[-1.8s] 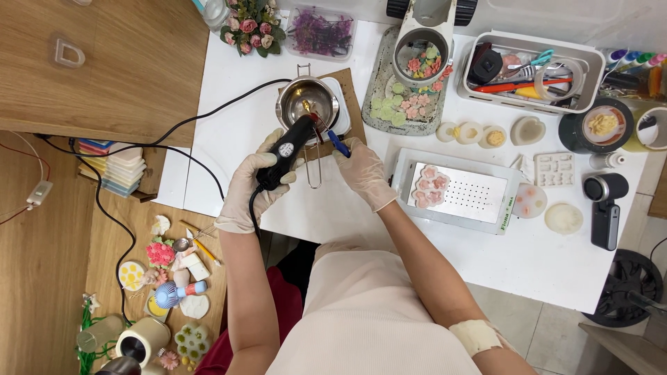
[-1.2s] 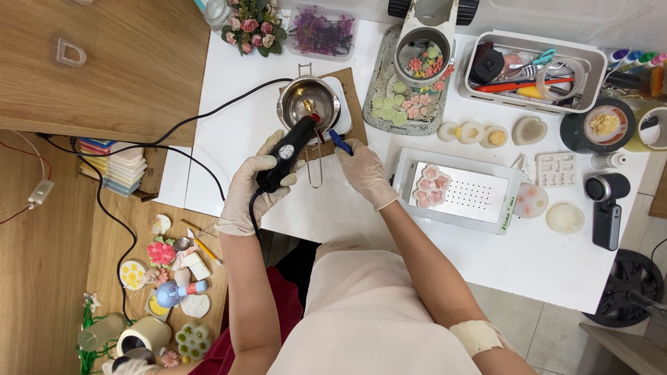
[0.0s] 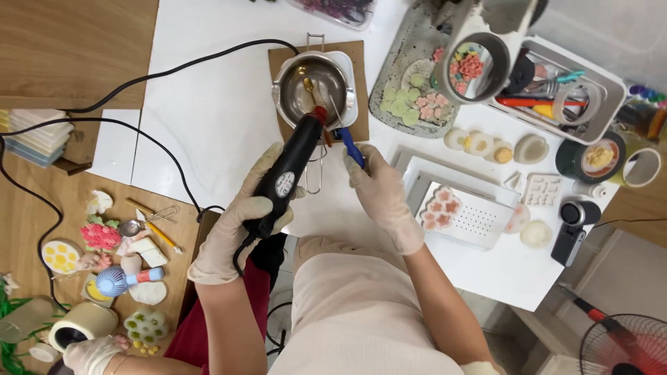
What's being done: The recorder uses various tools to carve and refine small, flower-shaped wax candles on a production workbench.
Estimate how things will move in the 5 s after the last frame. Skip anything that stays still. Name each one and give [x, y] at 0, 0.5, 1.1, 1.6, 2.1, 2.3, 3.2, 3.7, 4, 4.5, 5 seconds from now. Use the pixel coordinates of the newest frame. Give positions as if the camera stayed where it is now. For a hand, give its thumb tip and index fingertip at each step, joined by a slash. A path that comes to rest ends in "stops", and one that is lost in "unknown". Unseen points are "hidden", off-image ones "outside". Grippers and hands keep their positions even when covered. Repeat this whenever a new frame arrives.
black heat gun with red nozzle: [287, 172] [267, 158] [258, 158] [264, 155] [269, 152] stops
left hand: [263, 202]/[280, 146] [241, 190]/[270, 139] [230, 195]/[264, 138] [232, 193]/[270, 138] [242, 188]/[273, 136] [236, 185]/[270, 134] [241, 180]/[274, 136] stops
right hand: [348, 160]/[351, 154] [343, 174]/[337, 161] [345, 168]/[355, 158] [345, 157]/[359, 151] [344, 151]/[358, 143] stops

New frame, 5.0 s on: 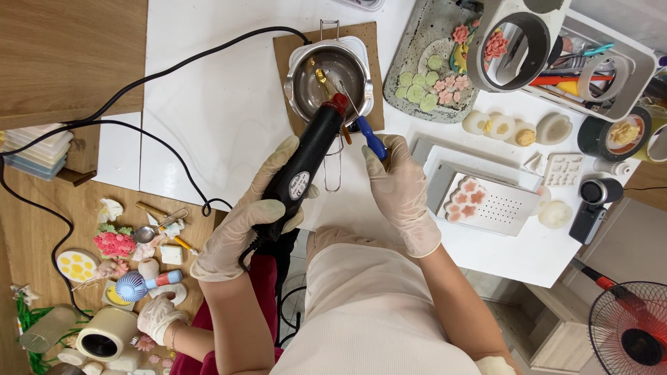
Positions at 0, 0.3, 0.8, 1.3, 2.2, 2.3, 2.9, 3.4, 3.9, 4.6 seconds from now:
black heat gun with red nozzle: [301, 167] [301, 167] [301, 165] [301, 163] [291, 159] [288, 162] [293, 180] [236, 144] [224, 125] [223, 134]
blue-handled screwdriver: [362, 120] [363, 118] [366, 118] [362, 120] [365, 129] [365, 129] [381, 143] [367, 110] [361, 90] [375, 89]
left hand: [277, 208]/[296, 144] [277, 208]/[296, 145] [277, 206]/[295, 145] [280, 204]/[294, 142] [257, 216]/[278, 138] [254, 222]/[279, 141] [259, 225]/[286, 173] [258, 177]/[231, 141] [250, 172]/[208, 141] [256, 184]/[208, 153]
right hand: [366, 152]/[379, 143] [369, 149]/[382, 145] [377, 142]/[361, 153] [386, 139]/[358, 163] [382, 150]/[357, 168] [383, 150]/[358, 169] [399, 165]/[372, 180] [380, 133]/[354, 142] [368, 111]/[382, 105] [380, 112]/[386, 101]

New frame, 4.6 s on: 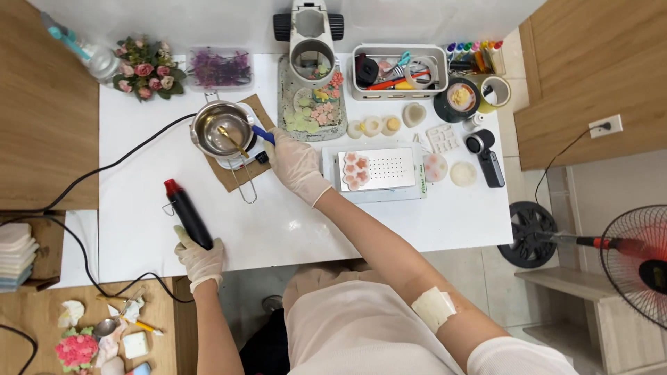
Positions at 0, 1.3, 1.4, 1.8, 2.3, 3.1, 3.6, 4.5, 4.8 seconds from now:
black heat gun with red nozzle: [189, 215] [254, 203] [254, 203] [254, 203] [254, 203] hidden hidden hidden hidden
blue-handled screwdriver: [256, 130] [532, 151] [547, 148] [567, 144] [511, 147] [454, 162] [420, 160] [433, 157] [415, 155]
folded white tissue: [419, 140] hidden hidden hidden [479, 126] [457, 146] [398, 136] [406, 133] [407, 132]
left hand: [218, 241]/[173, 227] [413, 138]/[408, 127] [412, 138]/[405, 125] [411, 152]/[401, 130] [473, 124]/[465, 126] [435, 155]/[445, 137] [381, 145]/[384, 134] [388, 140]/[391, 133] [391, 141]/[392, 132]
right hand: [266, 143]/[272, 136] [542, 171]/[520, 174] [557, 169]/[534, 174] [576, 165]/[556, 169] [530, 162]/[503, 160] [468, 177]/[463, 167] [429, 179]/[434, 163] [434, 169]/[422, 166] [424, 160]/[409, 172]

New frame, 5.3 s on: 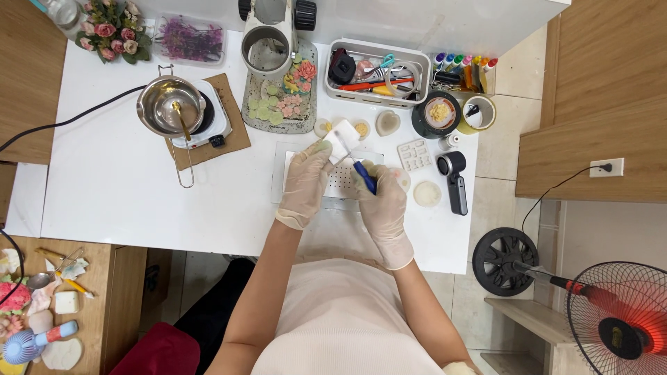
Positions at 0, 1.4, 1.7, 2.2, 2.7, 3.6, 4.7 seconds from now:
blue-handled screwdriver: [357, 165] [359, 171] [358, 168] [366, 178] [374, 187] [412, 133] [375, 86]
folded white tissue: [341, 141] [341, 138] [338, 137] [347, 137] [353, 154] [329, 170] [402, 154]
left hand: [326, 148]/[333, 141] [325, 146]/[333, 137] [323, 145]/[330, 136] [333, 150]/[332, 136] [345, 162]/[346, 142] [315, 188]/[319, 175] [395, 156]/[388, 148]
right hand: [358, 174]/[367, 168] [368, 175]/[359, 174] [363, 174]/[364, 180] [360, 184]/[374, 187] [381, 184]/[375, 200] [410, 135]/[412, 136] [416, 152]/[408, 136]

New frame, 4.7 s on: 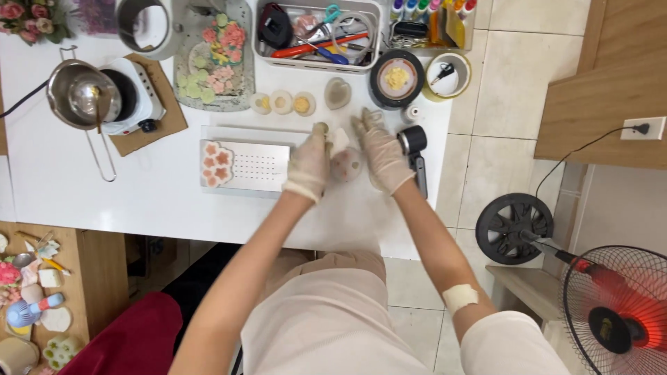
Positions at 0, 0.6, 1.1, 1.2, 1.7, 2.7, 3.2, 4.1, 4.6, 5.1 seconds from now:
folded white tissue: [338, 140] [329, 135] [322, 130] stops
yellow-handled carving tool: [52, 265] [52, 265] [52, 265] [52, 265] [52, 265] [55, 254] outside [254, 132] [249, 134] [247, 141]
left hand: [328, 143]/[323, 133] [335, 119]/[338, 120] [378, 167]/[379, 155] [359, 211]/[371, 195] [111, 243]/[120, 243] [87, 264]/[72, 259] [4, 255]/outside [44, 345]/[16, 297] [212, 204]/[169, 163] [247, 199]/[198, 141]
right hand: [367, 134]/[357, 115] [362, 140]/[356, 119] [349, 159]/[347, 124] [348, 160]/[343, 128] [317, 155]/[317, 129] [233, 178]/[231, 157] [171, 212]/[150, 188] [252, 130]/[251, 130] [256, 129]/[256, 130] [262, 140]/[262, 142]

